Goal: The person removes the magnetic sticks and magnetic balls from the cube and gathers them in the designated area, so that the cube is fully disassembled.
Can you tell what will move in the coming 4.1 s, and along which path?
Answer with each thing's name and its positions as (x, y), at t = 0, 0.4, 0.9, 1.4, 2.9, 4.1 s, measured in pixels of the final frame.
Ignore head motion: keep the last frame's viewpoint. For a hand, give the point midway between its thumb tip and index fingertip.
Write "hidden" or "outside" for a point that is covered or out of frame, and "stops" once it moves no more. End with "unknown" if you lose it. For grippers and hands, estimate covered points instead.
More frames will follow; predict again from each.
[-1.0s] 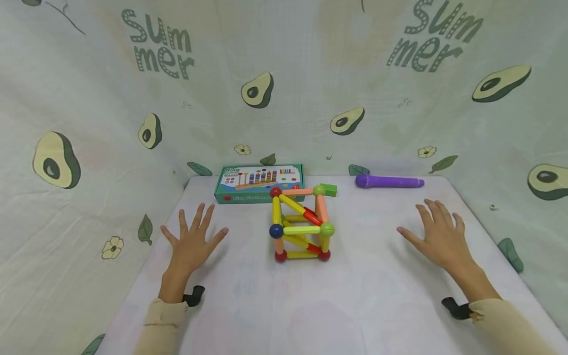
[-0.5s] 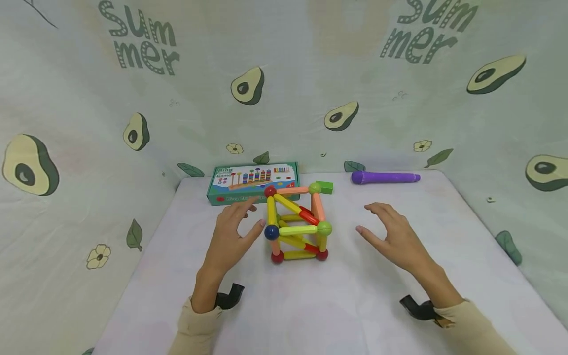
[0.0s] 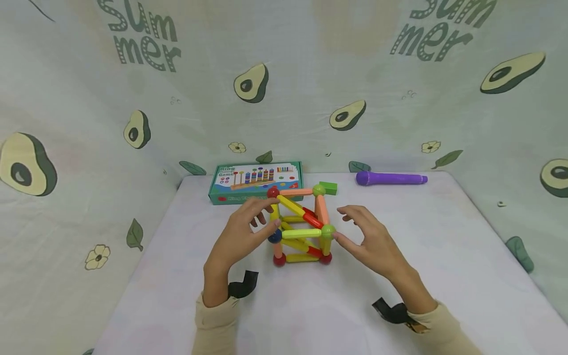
green magnetic ball: (328, 232) (328, 232) (329, 231) (329, 230) (332, 235) (345, 219)
left hand: (280, 214) (278, 228) (278, 234) stops
right hand: (338, 227) (331, 229) (323, 235) (324, 234) (326, 236) (338, 222)

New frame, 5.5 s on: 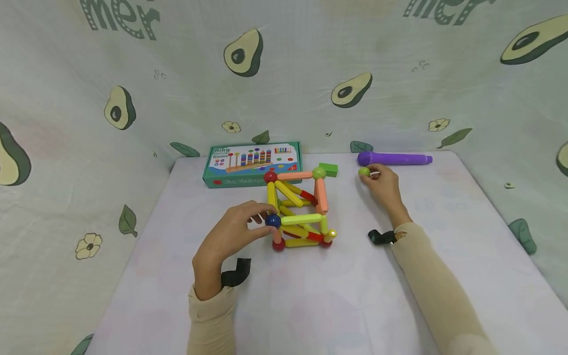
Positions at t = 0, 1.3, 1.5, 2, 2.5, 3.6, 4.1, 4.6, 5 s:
yellow magnetic stick: (329, 237) (329, 237) (329, 237) (329, 237) (331, 235) (363, 187) (360, 184) (357, 185) (353, 190)
right hand: (368, 172) (364, 181) (352, 203) (336, 236) (329, 244) (367, 196) (368, 188) (366, 192) (359, 199)

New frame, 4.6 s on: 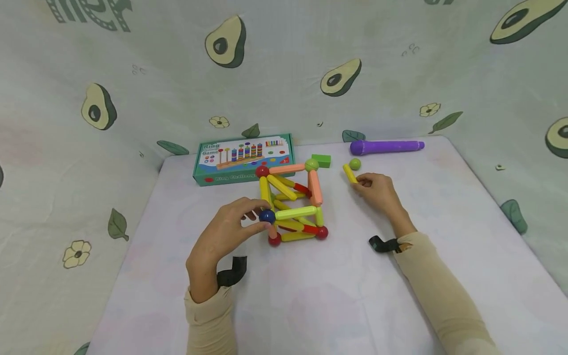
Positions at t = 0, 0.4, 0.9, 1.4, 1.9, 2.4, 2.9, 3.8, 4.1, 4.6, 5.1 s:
yellow magnetic stick: (351, 177) (347, 181) (344, 186) (343, 188) (338, 190) stops
lime green magnetic stick: (296, 212) (296, 212) (296, 212) (296, 212) (296, 212) (296, 212) (289, 214) (327, 198) (347, 183) stops
right hand: (360, 183) (353, 190) (351, 196) (353, 194) (340, 190) (294, 216) (281, 221) (324, 194) (347, 174) (353, 170) (352, 173)

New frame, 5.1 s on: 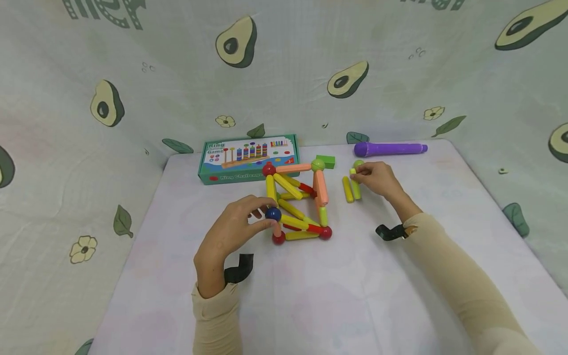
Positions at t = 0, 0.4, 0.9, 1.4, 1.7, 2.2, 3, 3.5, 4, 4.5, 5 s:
salmon pink magnetic stick: (322, 187) (322, 187) (322, 187) (322, 187) (322, 187) (322, 187) (319, 189) (354, 182) (375, 182) (367, 183) (364, 186)
right hand: (357, 174) (358, 177) (357, 179) (360, 178) (365, 179) (341, 184) (321, 176) (354, 174) (377, 172) (372, 174) (368, 178)

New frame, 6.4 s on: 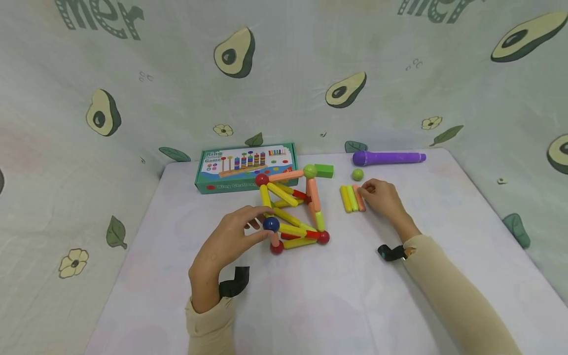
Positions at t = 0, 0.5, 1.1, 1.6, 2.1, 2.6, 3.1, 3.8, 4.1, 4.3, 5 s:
yellow magnetic stick: (282, 194) (282, 194) (282, 194) (280, 196) (294, 202) (328, 205) (357, 197) (370, 194) (367, 195) stops
right hand: (365, 190) (351, 196) (288, 198) (274, 194) (288, 197) (324, 196) (355, 187) (372, 184) (371, 186) stops

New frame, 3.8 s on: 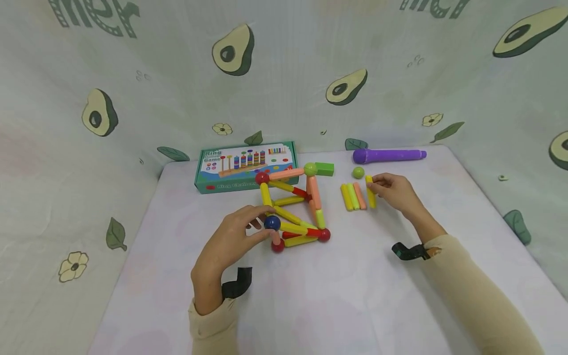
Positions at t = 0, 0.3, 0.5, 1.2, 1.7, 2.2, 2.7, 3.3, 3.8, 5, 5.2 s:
short red magnetic stick: (314, 233) (314, 233) (314, 233) (314, 233) (314, 233) (313, 231) (315, 235) (326, 239) (354, 218) stops
right hand: (373, 182) (372, 184) (371, 184) (370, 187) (333, 222) (316, 236) (318, 239) (326, 244) (356, 223) (360, 214) (355, 218)

